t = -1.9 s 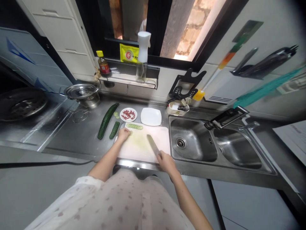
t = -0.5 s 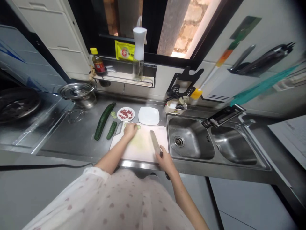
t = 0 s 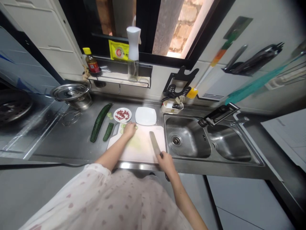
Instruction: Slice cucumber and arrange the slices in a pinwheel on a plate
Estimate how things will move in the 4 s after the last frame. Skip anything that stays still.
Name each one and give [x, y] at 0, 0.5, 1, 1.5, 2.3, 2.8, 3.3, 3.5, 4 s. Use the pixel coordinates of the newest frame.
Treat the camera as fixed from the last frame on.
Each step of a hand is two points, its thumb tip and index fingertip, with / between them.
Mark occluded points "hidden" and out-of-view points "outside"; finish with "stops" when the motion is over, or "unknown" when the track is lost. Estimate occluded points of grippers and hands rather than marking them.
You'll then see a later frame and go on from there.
kitchen knife: [155, 144] [152, 144] [143, 149] [141, 150] [141, 151] [140, 149] [139, 148] stops
cucumber slice: [136, 128] [135, 132] [132, 138] stops
left hand: [135, 127]/[135, 127] [132, 131]/[132, 132] [129, 137]/[130, 135] stops
right hand: [159, 155]/[159, 158] [156, 154]/[156, 156] [149, 159]/[150, 160] [146, 159]/[148, 160] [146, 159]/[146, 159] [146, 159]/[145, 157] [145, 159]/[143, 154] [145, 162]/[144, 155] [145, 153]/[143, 152]

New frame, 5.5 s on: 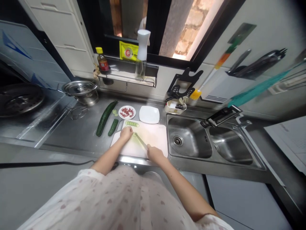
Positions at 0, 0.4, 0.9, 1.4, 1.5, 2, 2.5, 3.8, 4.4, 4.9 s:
kitchen knife: [143, 143] [145, 146] [146, 148] [148, 143] [149, 142] [152, 142] [152, 142] [152, 141] [152, 142] [146, 145]
cucumber slice: [134, 135] [135, 135] [136, 134] [135, 135] [133, 134] [128, 128] [127, 128] hidden hidden [125, 129]
cucumber slice: [137, 125] [137, 125] [137, 125] [137, 125] [137, 125] [137, 125] [137, 125] [139, 127] [138, 135] [137, 135]
left hand: [132, 132]/[131, 132] [132, 132]/[133, 132] [133, 134]/[134, 134] [133, 134]/[132, 134] [132, 133]/[130, 133] [125, 129]/[125, 129] [125, 129]/[125, 128] [137, 126]/[139, 125] [136, 132]/[138, 131] [135, 132]/[136, 131]
right hand: [150, 150]/[147, 149] [152, 155]/[149, 153] [153, 158]/[152, 156] [154, 153]/[154, 154] [155, 152]/[155, 153] [157, 151]/[157, 153] [156, 151]/[156, 152] [157, 151]/[157, 152] [156, 151]/[156, 152] [151, 156]/[151, 157]

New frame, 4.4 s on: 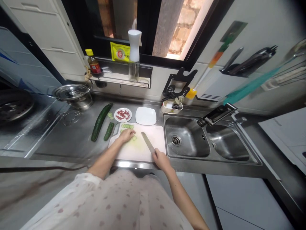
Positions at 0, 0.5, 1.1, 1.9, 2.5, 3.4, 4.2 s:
kitchen knife: [149, 144] [143, 148] [142, 149] [141, 148] stops
right hand: [154, 153]/[154, 154] [148, 159]/[149, 159] [147, 159]/[148, 159] [147, 158]/[146, 157] stops

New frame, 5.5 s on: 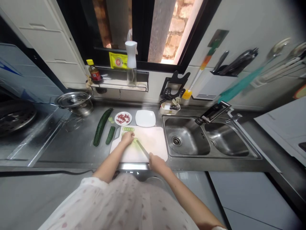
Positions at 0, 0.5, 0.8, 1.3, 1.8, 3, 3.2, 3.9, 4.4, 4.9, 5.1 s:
kitchen knife: [144, 150] [146, 154] [146, 154] [147, 154] [146, 153] [148, 148] [151, 147] [151, 146] [148, 144] [143, 148] [142, 148]
cucumber slice: [135, 140] [137, 141] [137, 141] [134, 142] [125, 139] hidden hidden hidden hidden hidden hidden
cucumber slice: [132, 130] [132, 130] [132, 130] [132, 130] [132, 130] [132, 130] [132, 130] [133, 129] [134, 137] stops
left hand: [132, 138]/[134, 136] [134, 139]/[135, 138] [134, 140]/[135, 139] [133, 141]/[132, 141] [123, 140]/[122, 140] [123, 135]/[123, 134] [125, 134]/[126, 132] [131, 130]/[132, 128] [132, 136]/[133, 135] stops
right hand: [152, 160]/[150, 158] [152, 166]/[152, 163] [153, 165]/[152, 163] [154, 164]/[152, 162] [154, 162]/[152, 163] [155, 159]/[154, 152] [156, 157]/[156, 159] [157, 157]/[158, 160] [154, 156]/[155, 159] [149, 158]/[150, 159] [148, 158]/[149, 158]

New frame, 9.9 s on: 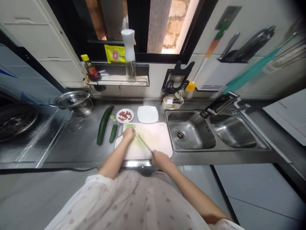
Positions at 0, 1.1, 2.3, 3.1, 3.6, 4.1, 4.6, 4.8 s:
kitchen knife: [146, 145] [148, 148] [156, 141] stops
cucumber slice: [137, 135] [138, 135] [138, 139] [127, 135] [127, 135] hidden hidden hidden
left hand: [134, 133]/[134, 133] [134, 133]/[135, 133] [137, 138]/[135, 139] [125, 135]/[124, 135] [125, 135]/[125, 134] [130, 129]/[131, 126] [132, 127]/[132, 126] [132, 127]/[132, 126]
right hand: [153, 155]/[153, 155] [155, 159]/[155, 159] [160, 151]/[161, 152] stops

